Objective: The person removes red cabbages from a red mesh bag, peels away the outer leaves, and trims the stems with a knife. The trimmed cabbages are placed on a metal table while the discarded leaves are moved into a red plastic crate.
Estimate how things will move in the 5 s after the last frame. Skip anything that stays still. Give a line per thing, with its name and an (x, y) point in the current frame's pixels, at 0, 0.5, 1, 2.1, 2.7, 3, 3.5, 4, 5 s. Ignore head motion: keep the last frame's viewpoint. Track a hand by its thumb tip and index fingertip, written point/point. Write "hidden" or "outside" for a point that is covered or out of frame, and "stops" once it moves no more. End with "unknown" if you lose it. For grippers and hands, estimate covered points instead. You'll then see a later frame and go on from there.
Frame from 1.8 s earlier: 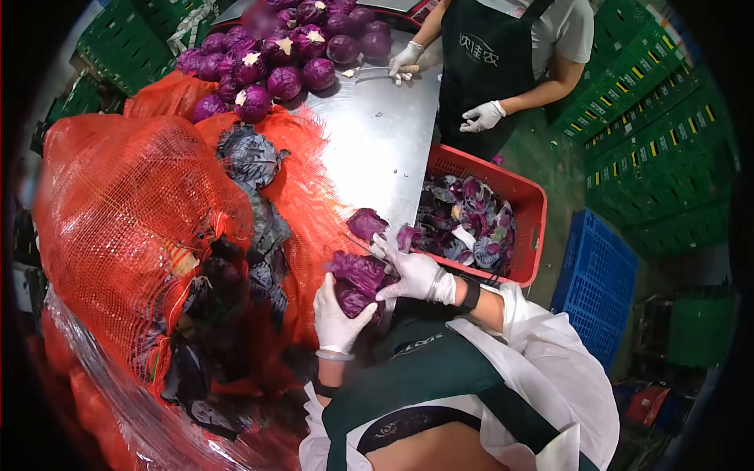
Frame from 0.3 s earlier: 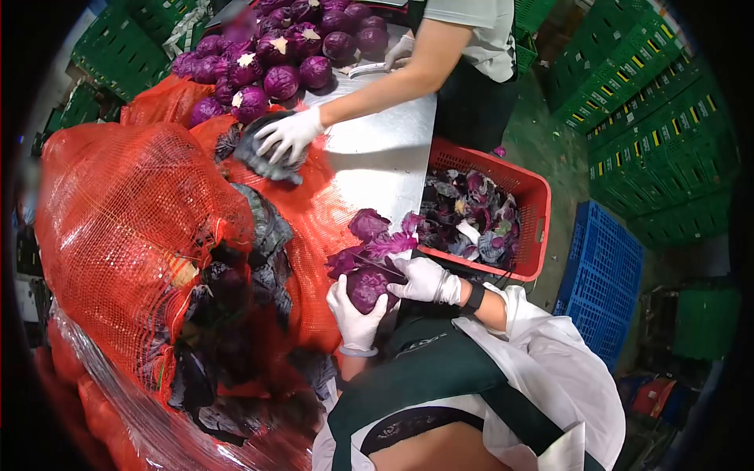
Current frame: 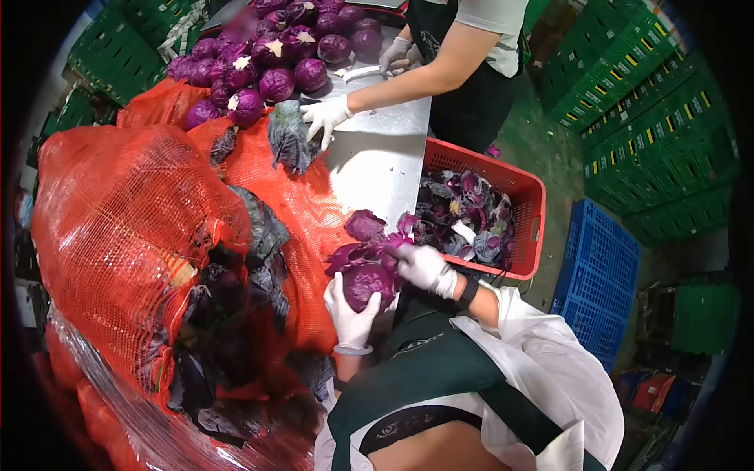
red cabbage: (368, 286) (380, 304) (378, 303) (327, 307) (341, 293) (341, 297) (349, 307) (357, 291) (376, 281)
curved knife: (395, 253) (369, 252) (399, 281) (442, 200) (349, 282) (363, 261) (362, 250) (408, 225) (379, 232)
bunch of purple cabbage leaves: (365, 226) (365, 226) (365, 226) (365, 226) (365, 226) (365, 226) (365, 226) (422, 218) hidden
left hand: (378, 297)/(336, 273) (390, 325)/(357, 292) (399, 328)/(364, 296) (295, 325)/(322, 299) (371, 304)/(320, 288) (367, 310)/(317, 296) (370, 330)/(320, 306) (372, 316)/(331, 277) (379, 309)/(363, 260)
right hand: (400, 264)/(401, 258) (383, 266)/(385, 260) (402, 303)/(407, 283) (449, 217)/(446, 196) (362, 289)/(358, 267) (364, 270)/(361, 259) (372, 258)/(373, 253) (411, 252)/(407, 216) (377, 237)/(388, 236)

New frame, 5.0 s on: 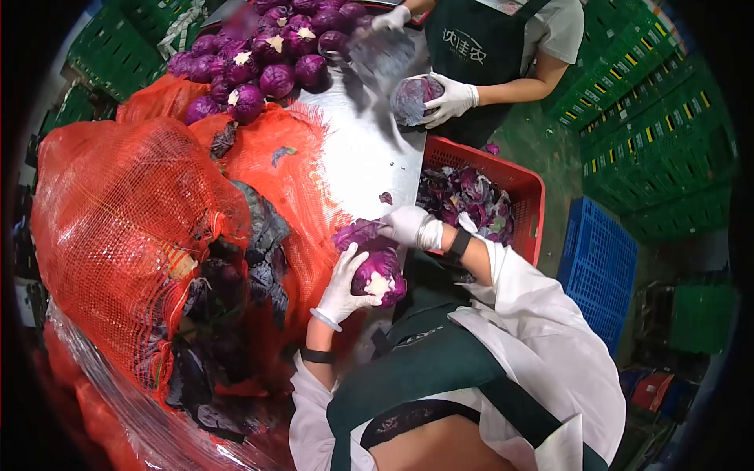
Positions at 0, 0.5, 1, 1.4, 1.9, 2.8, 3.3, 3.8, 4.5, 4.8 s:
red cabbage: (377, 274) (361, 307) (355, 309) (329, 293) (363, 253) (311, 186) stops
red cabbage: hidden hidden hidden hidden hidden hidden hidden hidden (305, 306) (356, 283)
curved knife: (379, 226) (413, 224) (377, 281) (409, 211) (400, 266) (344, 297) (348, 270) (281, 238) (378, 210) (382, 227)
purple cabbage leaf: (359, 235) (363, 234) (363, 234) (363, 234) (363, 234) (363, 234) (363, 234) (363, 234) (401, 209) hidden
left hand: (379, 304)/(363, 254) (370, 326)/(321, 302) (372, 322)/(321, 304) (322, 319)/(304, 290) (316, 302)/(318, 279) (273, 344)/(266, 336) (251, 274)/(241, 278) (260, 277)/(270, 260) (322, 325)/(274, 304) (379, 303)/(329, 270)
right hand: (378, 231)/(388, 230) (415, 227)/(420, 223) (384, 309)/(377, 286) (421, 252)/(414, 221) (390, 235)/(371, 250) (341, 315)/(336, 308) (350, 288)/(338, 285) (268, 255)/(270, 258) (369, 231)/(367, 226) (424, 294)/(421, 288)

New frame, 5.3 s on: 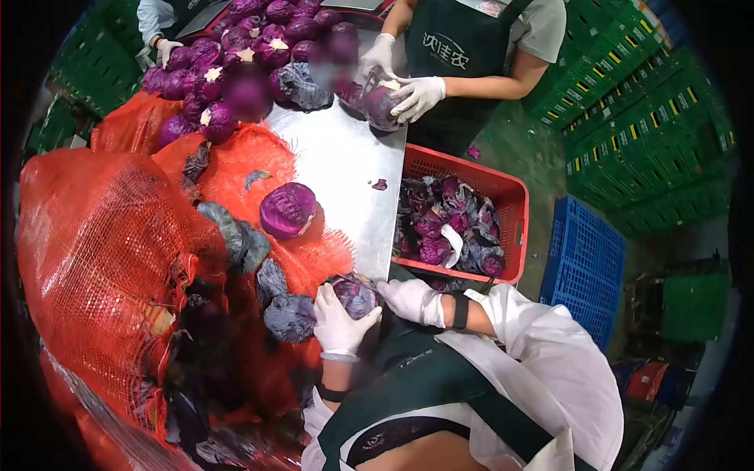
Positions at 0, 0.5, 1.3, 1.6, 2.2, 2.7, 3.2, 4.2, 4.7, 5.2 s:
red cabbage: (353, 298) (352, 301) (339, 316) (338, 310) (345, 307) (343, 301) (347, 298) (326, 312) (330, 324) (347, 318)
curved knife: (371, 283) (369, 276) (366, 297) (329, 304) (337, 281) (332, 290) hidden hidden (323, 295) (337, 283)
left hand: (377, 312)/(325, 285) (374, 318)/(325, 290) (346, 321)/(308, 303) (348, 313)/(315, 290) (350, 305)/(317, 279) (344, 299)/(317, 277) (344, 298)/(318, 275) (313, 327)/(305, 311) (311, 324)/(308, 314) (310, 316)/(304, 301)
right hand: (390, 299)/(383, 291) (380, 288)/(370, 273) (382, 312)/(370, 285) (352, 304)/(335, 277) (352, 286)/(342, 265) (348, 294)/(342, 269) (351, 255)/(350, 254) (337, 336)/(330, 308) (336, 322)/(326, 298) (344, 318)/(335, 308)

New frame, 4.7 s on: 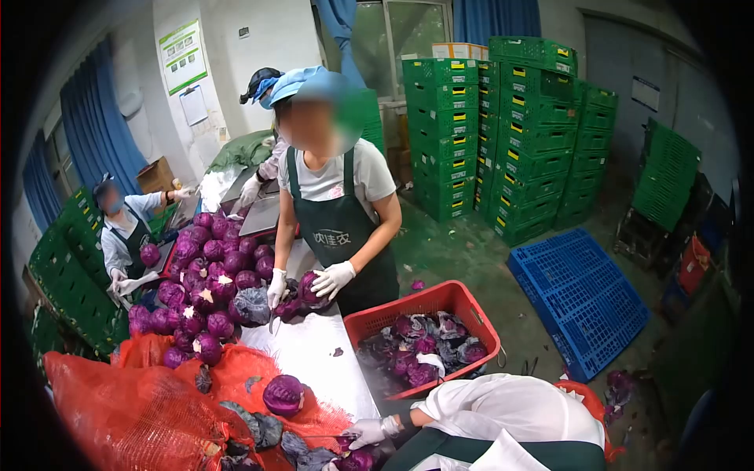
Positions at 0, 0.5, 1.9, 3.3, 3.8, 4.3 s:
curved knife: (332, 437) (337, 425) (349, 411) hidden hidden (337, 448)
left hand: (340, 466)/(335, 461) (332, 457)/(324, 449) (344, 459)/(325, 453) (367, 463)/(326, 465) (362, 470)/(323, 463) outside/(318, 468)
right hand: (350, 450)/(337, 439) (355, 445)/(347, 443) (357, 426)/(348, 421) (355, 432)/(347, 417) (340, 445)/(346, 447) (347, 460)/(345, 447)

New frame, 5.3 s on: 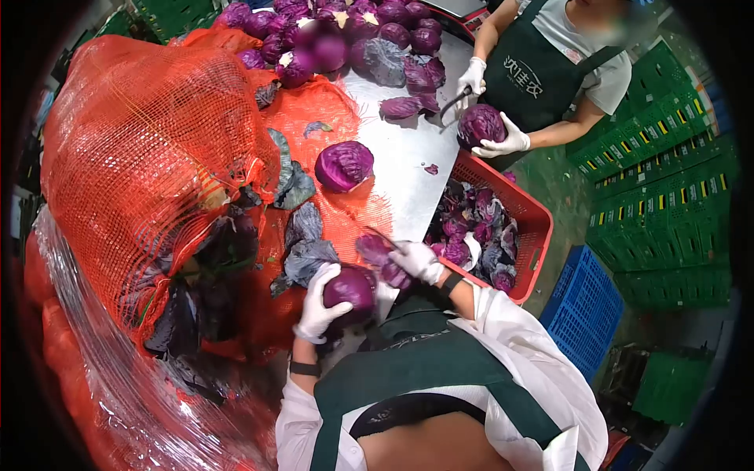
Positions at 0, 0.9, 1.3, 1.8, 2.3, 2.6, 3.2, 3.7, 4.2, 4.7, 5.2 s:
red cabbage: (349, 293) (299, 291) (375, 270) (366, 270) (359, 253) (369, 246) (354, 259) (362, 274) (338, 304) (355, 274) (354, 287)
curved knife: (384, 239) (394, 239) (399, 239) (397, 257) (364, 241) (368, 224) (381, 225) (394, 207) (422, 204) (392, 256) (356, 246)
purple cabbage leaf: hidden hidden hidden hidden hidden hidden hidden (377, 235) (401, 238) hidden hidden
left hand: (352, 306)/(337, 271) (266, 299)/(285, 280) (344, 274)/(351, 272) (383, 294)/(345, 251) (379, 272)/(338, 237) (387, 264)/(346, 230) (368, 275)/(328, 246) (363, 305)/(350, 255) (350, 317)/(311, 284) (370, 294)/(327, 255) (371, 312)/(332, 275)
right hand: (390, 255)/(393, 249) (444, 231)/(447, 230) (398, 255)/(389, 256) (391, 270)/(386, 270) (373, 252)/(375, 223) (378, 233)/(381, 228) (383, 248)/(382, 217) (400, 211)/(392, 227) (424, 214)/(420, 227) (381, 282)/(384, 255) (356, 260)/(352, 252)

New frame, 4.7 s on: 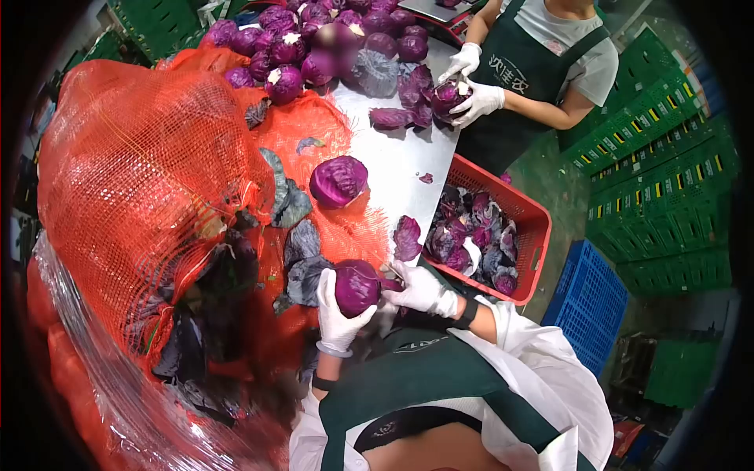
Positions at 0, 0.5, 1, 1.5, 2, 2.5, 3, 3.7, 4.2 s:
red cabbage: (339, 181) (339, 181) (339, 181) (339, 181) (339, 181) (339, 181) (339, 181) (338, 189) (370, 142)
red cabbage: (356, 288) (356, 302) (361, 292) (365, 282) (339, 258) (370, 141) (362, 2) hidden hidden
curved knife: (391, 268) (355, 261) (375, 248) (396, 230) (446, 214) (392, 176) (357, 30) (375, 170) (392, 180)
left hand: (372, 308)/(327, 272) (374, 325)/(334, 291) (340, 308)/(349, 278) (341, 292)/(356, 270) (305, 272)/(332, 250) (306, 246)/(306, 232) (304, 251)/(304, 245) (346, 204)/(304, 185) (342, 213)/(320, 192)
right hand: (382, 295)/(383, 268) (356, 275)/(352, 267) (383, 278)/(387, 273) (391, 264)/(396, 261) (435, 248)/(433, 230) (399, 133)/(380, 145) (373, 1)/(360, 7) (359, 193)/(366, 173) (401, 141)/(383, 157)

